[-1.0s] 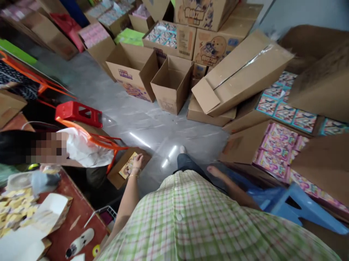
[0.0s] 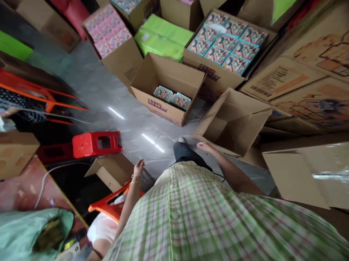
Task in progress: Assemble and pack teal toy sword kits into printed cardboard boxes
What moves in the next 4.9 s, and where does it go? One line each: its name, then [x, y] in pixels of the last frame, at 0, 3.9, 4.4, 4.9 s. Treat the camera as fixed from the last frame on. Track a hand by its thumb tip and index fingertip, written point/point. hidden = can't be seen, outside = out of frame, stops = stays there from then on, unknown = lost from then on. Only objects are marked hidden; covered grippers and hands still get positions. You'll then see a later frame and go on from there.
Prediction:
stack of flat teal printed boxes: [181, 102] [213, 108] [326, 243] outside
stack of flat teal printed boxes: [163, 94] hidden [273, 168] hidden
right hand: [194, 147]/[194, 148] [229, 125]/[227, 118] outside outside

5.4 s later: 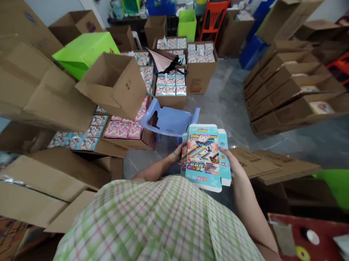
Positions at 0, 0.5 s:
stack of flat teal printed boxes: [205, 157] [239, 115]
left hand: [189, 142]/[196, 146] [220, 105]/[225, 108]
right hand: [217, 149]/[210, 149] [252, 102]/[243, 107]

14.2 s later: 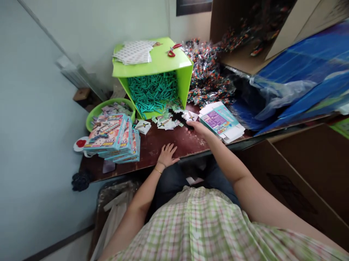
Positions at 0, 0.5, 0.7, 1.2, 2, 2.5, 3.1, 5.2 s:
teal and purple printed box: [218, 120] [218, 120] [218, 120] [218, 120] [216, 119] [224, 115] [199, 138] [176, 164]
small packet of toy pieces: [180, 118] [212, 95] hidden hidden hidden hidden hidden hidden
left hand: [178, 158]/[176, 147] [177, 158]/[176, 147] [177, 158]/[176, 147] [179, 153]/[178, 147] [208, 125]/[209, 123] [218, 122]/[210, 115] [194, 140]/[178, 128] [160, 148]/[163, 147]
right hand: [182, 123]/[184, 128] [205, 97]/[209, 95] [202, 118]/[212, 108] [213, 127]/[215, 123] [219, 118]/[223, 117] [231, 110]/[231, 113] [206, 135]/[199, 136] [170, 149]/[167, 151]

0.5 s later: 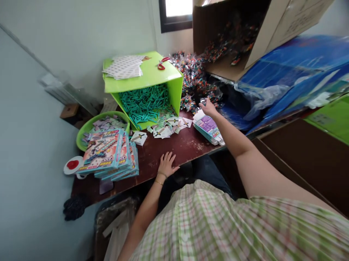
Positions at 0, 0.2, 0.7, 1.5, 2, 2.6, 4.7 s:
teal and purple printed box: [207, 125] [207, 125] [207, 125] [210, 124] [216, 120] [197, 146] [177, 174]
left hand: [178, 167]/[175, 156] [177, 166]/[175, 156] [179, 162]/[177, 155] [203, 130]/[204, 129] [212, 127]/[204, 121] [194, 149]/[175, 137] [160, 159]/[162, 158]
right hand: [197, 105]/[200, 102] [197, 124]/[204, 114] [208, 132]/[209, 127] [212, 123]/[215, 122] [223, 115]/[223, 117] [204, 142]/[198, 143] [170, 159]/[166, 161]

